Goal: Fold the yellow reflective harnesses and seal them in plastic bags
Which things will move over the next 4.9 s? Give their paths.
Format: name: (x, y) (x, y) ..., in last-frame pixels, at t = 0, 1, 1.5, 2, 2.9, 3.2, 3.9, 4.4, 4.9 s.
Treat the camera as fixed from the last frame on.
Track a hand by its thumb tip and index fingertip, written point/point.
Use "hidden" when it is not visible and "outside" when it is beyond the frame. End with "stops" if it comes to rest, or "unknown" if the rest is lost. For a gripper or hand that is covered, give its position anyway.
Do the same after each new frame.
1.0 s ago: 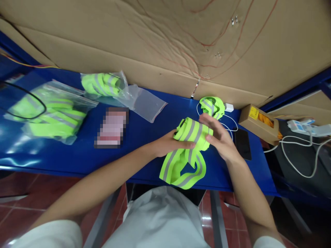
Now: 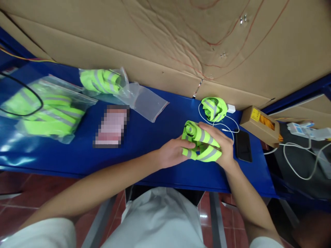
yellow reflective harness: (200, 143) (196, 138) (192, 136) (194, 136) (204, 130) (202, 130) (199, 138) (200, 139) (201, 133)
clear plastic zip bag: (149, 104) (149, 104) (149, 104) (149, 104) (166, 122) (168, 124) (170, 116) (176, 113) (186, 111)
left hand: (197, 146)/(202, 138) (194, 145)/(199, 134) (180, 122)/(193, 123) (198, 142)/(194, 121) (182, 133)/(179, 135) (187, 135)/(181, 137) (184, 125)/(182, 127) (189, 134)/(190, 135) (182, 132)/(184, 131)
right hand: (199, 143)/(198, 127) (195, 144)/(199, 124) (200, 142)/(193, 133) (197, 139)/(202, 117) (205, 126)/(206, 121) (203, 128)/(205, 123) (197, 139)/(200, 131) (197, 138)/(200, 118) (200, 131)/(203, 122)

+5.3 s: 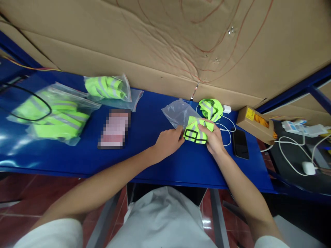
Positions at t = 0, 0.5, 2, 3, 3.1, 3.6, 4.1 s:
yellow reflective harness: (198, 131) (200, 128) (191, 122) (192, 121) (193, 121) (188, 118) (183, 120)
clear plastic zip bag: (179, 114) (180, 115) (173, 111) (176, 108) (173, 109) (167, 105) (169, 108)
left hand: (181, 138)/(181, 135) (184, 136)/(183, 137) (185, 120)/(190, 121) (194, 129)/(195, 124) (194, 131)/(193, 122) (190, 127)/(189, 117) (189, 126)/(188, 120)
right hand: (199, 125)/(201, 120) (201, 123)/(205, 119) (196, 116)/(193, 117) (203, 118)/(200, 116) (200, 119)/(202, 118) (195, 127)/(194, 116) (187, 128)/(193, 119)

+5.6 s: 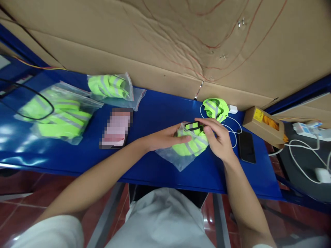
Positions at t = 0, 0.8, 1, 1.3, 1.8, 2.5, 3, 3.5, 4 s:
yellow reflective harness: (190, 140) (183, 157) (182, 158) (177, 147) (174, 151) (170, 147) (168, 151) (171, 144) (172, 147)
clear plastic zip bag: (180, 148) (179, 157) (180, 155) (175, 145) (171, 149) (168, 144) (168, 148) (169, 141) (171, 144)
left hand: (195, 141)/(198, 128) (198, 144)/(196, 146) (196, 138)/(194, 141) (189, 124)/(189, 129) (186, 130)/(188, 133) (182, 129)/(186, 127) (184, 134)/(187, 133) (178, 118)/(182, 123) (181, 121)/(185, 125)
right hand: (205, 128)/(196, 119) (184, 142)/(190, 135) (188, 139)/(189, 136) (197, 133)/(195, 130) (193, 146)/(193, 145) (192, 146)/(190, 139) (193, 145)/(191, 140) (195, 136)/(194, 138) (193, 134)/(197, 138)

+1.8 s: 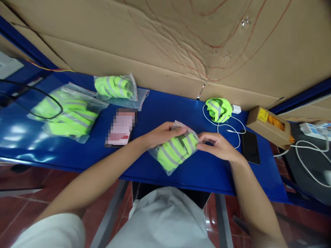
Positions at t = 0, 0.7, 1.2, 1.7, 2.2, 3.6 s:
yellow reflective harness: (176, 150) (173, 146) (171, 151) (174, 143) (175, 147) (178, 155)
clear plastic zip bag: (174, 148) (171, 144) (171, 147) (172, 141) (174, 143) (176, 154)
left hand: (189, 129)/(191, 133) (185, 128)/(189, 127) (187, 133)/(189, 133) (181, 118)/(185, 123) (184, 120)/(188, 125) (190, 130)/(193, 134)
right hand: (196, 146)/(196, 145) (195, 145)/(193, 138) (196, 145)/(193, 140) (197, 136)/(197, 138) (196, 134)/(200, 138) (193, 137)/(196, 141)

